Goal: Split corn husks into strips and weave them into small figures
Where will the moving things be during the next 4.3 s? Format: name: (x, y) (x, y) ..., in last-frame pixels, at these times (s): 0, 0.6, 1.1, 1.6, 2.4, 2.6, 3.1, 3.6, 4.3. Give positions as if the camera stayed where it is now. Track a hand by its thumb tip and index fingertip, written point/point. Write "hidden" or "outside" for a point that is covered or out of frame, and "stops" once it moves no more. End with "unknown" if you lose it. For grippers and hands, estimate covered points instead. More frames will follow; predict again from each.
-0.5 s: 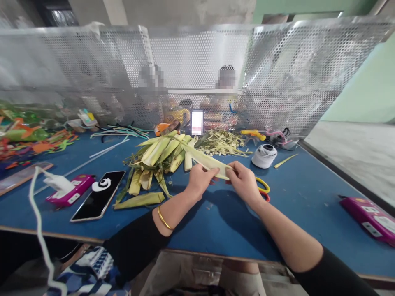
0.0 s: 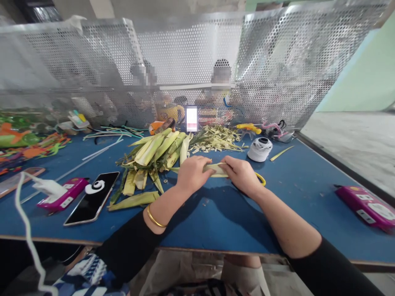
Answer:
broad pale green corn husk: (214, 169) (212, 173) (213, 172) (214, 172) (209, 156) (203, 160) (208, 156) (210, 156) (211, 155)
left hand: (214, 169)/(213, 165) (214, 168)/(211, 177) (212, 165)/(206, 177) (215, 172)/(209, 179) (219, 162)/(214, 174) (216, 167)/(217, 170) (215, 171)/(215, 174) (212, 167)/(208, 173) (204, 166)/(203, 171)
right hand: (222, 165)/(222, 170) (219, 167)/(222, 169) (222, 166)/(224, 171) (222, 163)/(223, 169) (223, 163)/(223, 166) (218, 169)/(220, 175) (216, 168)/(222, 174) (215, 170)/(222, 175) (317, 125)/(331, 132)

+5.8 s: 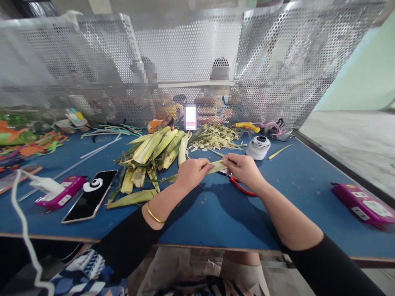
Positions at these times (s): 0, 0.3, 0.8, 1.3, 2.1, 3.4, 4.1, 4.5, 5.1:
broad pale green corn husk: (215, 167) (205, 158) (196, 145) (199, 147) (200, 150) (188, 155) (168, 142) (166, 140) (181, 145)
red and yellow handled scissors: (239, 182) (237, 178) (233, 167) (231, 172) (231, 171) (238, 174) (232, 173) (225, 169) (231, 166)
left hand: (212, 165)/(209, 172) (201, 158)/(200, 166) (192, 147)/(193, 155) (195, 148)/(196, 156) (200, 151)/(198, 162) (180, 143)/(179, 146) (171, 139)/(169, 141) (166, 137)/(167, 139) (183, 141)/(183, 143)
right hand: (224, 160)/(221, 165) (249, 180)/(242, 176) (228, 170)/(224, 156) (218, 172)/(218, 164) (216, 167)/(218, 169) (202, 174)/(206, 180) (237, 175)/(230, 165) (216, 165)/(217, 166) (225, 150)/(219, 163)

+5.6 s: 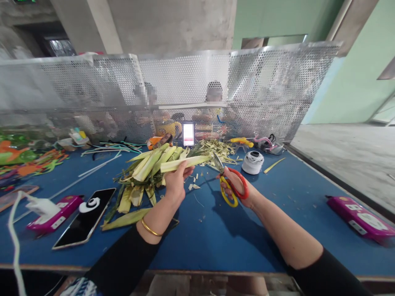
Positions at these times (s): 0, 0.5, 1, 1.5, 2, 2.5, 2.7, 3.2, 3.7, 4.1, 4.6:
broad pale green corn husk: (185, 163) (180, 163) (203, 187) (219, 209) (215, 210) (218, 222) (219, 223) (218, 225) (216, 220) (215, 216) (212, 219)
red and yellow handled scissors: (228, 181) (232, 180) (231, 215) stops
left hand: (187, 160)/(186, 161) (178, 161)/(179, 161) (204, 174)/(203, 175) (224, 197)/(223, 194) (217, 186)/(215, 186) (215, 183)/(214, 187) (214, 184)/(215, 189) (214, 186)/(215, 190) (213, 181)/(212, 185) stops
right hand: (221, 165)/(220, 178) (223, 179)/(228, 176) (220, 189)/(225, 195) (215, 182)/(219, 183) (216, 183)/(220, 183) (212, 185)/(216, 185) (213, 183)/(217, 185) (213, 183)/(219, 186) (211, 185)/(217, 186) (212, 184)/(219, 188) (214, 183)/(218, 189)

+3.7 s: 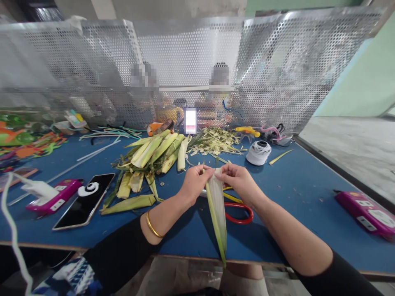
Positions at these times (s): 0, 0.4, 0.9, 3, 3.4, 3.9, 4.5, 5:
broad pale green corn husk: (217, 210) (216, 206) (213, 209) (201, 190) (206, 202) (210, 206) (215, 211) (217, 214)
tapered corn husk strip: hidden hidden hidden (280, 189) (261, 196) (251, 182) stops
left hand: (215, 170)/(214, 175) (215, 170)/(215, 175) (214, 170)/(214, 176) (201, 159)/(201, 164) (213, 167)/(213, 172) (218, 171)/(218, 178) stops
right hand: (213, 174)/(219, 176) (214, 173)/(221, 178) (216, 173)/(220, 179) (273, 155)/(275, 161) (250, 168)/(254, 173) (212, 178)/(219, 177) (216, 172)/(220, 174) (216, 174)/(221, 177)

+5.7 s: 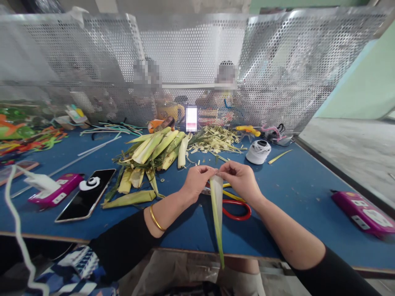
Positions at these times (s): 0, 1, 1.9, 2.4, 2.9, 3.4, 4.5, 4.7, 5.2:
broad pale green corn husk: (217, 212) (216, 206) (213, 202) (205, 189) (203, 187) (209, 202) (212, 203) (221, 205) (221, 210)
narrow pale corn husk strip: hidden hidden (215, 190) (222, 246) (307, 235) (253, 186) hidden hidden hidden
left hand: (217, 170)/(217, 175) (215, 165)/(212, 176) (207, 161)/(206, 172) (199, 156)/(197, 166) (198, 155)/(198, 165) (214, 163)/(213, 173) (212, 176)/(215, 166) (212, 174)/(216, 171) (215, 176)/(220, 173)
right hand: (216, 172)/(220, 175) (213, 171)/(218, 174) (223, 186)/(216, 190) (249, 293)/(239, 290) (263, 182)/(267, 188) (244, 162)/(246, 160) (219, 167)/(222, 175) (219, 167)/(222, 174) (216, 168)/(222, 176)

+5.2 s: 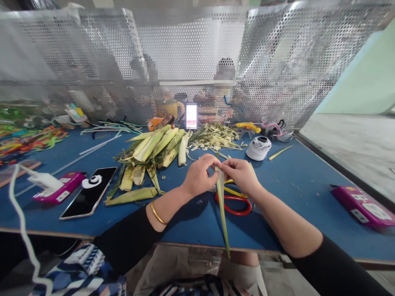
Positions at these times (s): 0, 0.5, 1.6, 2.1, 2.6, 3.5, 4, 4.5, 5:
broad pale green corn husk: (222, 206) (218, 202) (214, 203) (212, 202) (218, 199) (203, 207) (201, 182) (196, 179) (200, 198)
pale corn husk strip: hidden hidden hidden hidden hidden (208, 186) (199, 227) (206, 210) (212, 198)
left hand: (216, 172)/(220, 169) (220, 168)/(216, 169) (217, 166)/(219, 171) (216, 164)/(215, 171) (215, 163)/(216, 171) (215, 162)/(213, 171) (203, 155)/(205, 163) (194, 148)/(195, 155) (215, 159)/(213, 168)
right hand: (216, 164)/(222, 172) (218, 164)/(221, 171) (217, 167)/(219, 169) (217, 167)/(220, 172) (219, 167)/(222, 171) (215, 176)/(211, 179) (199, 261)/(191, 264) unknown

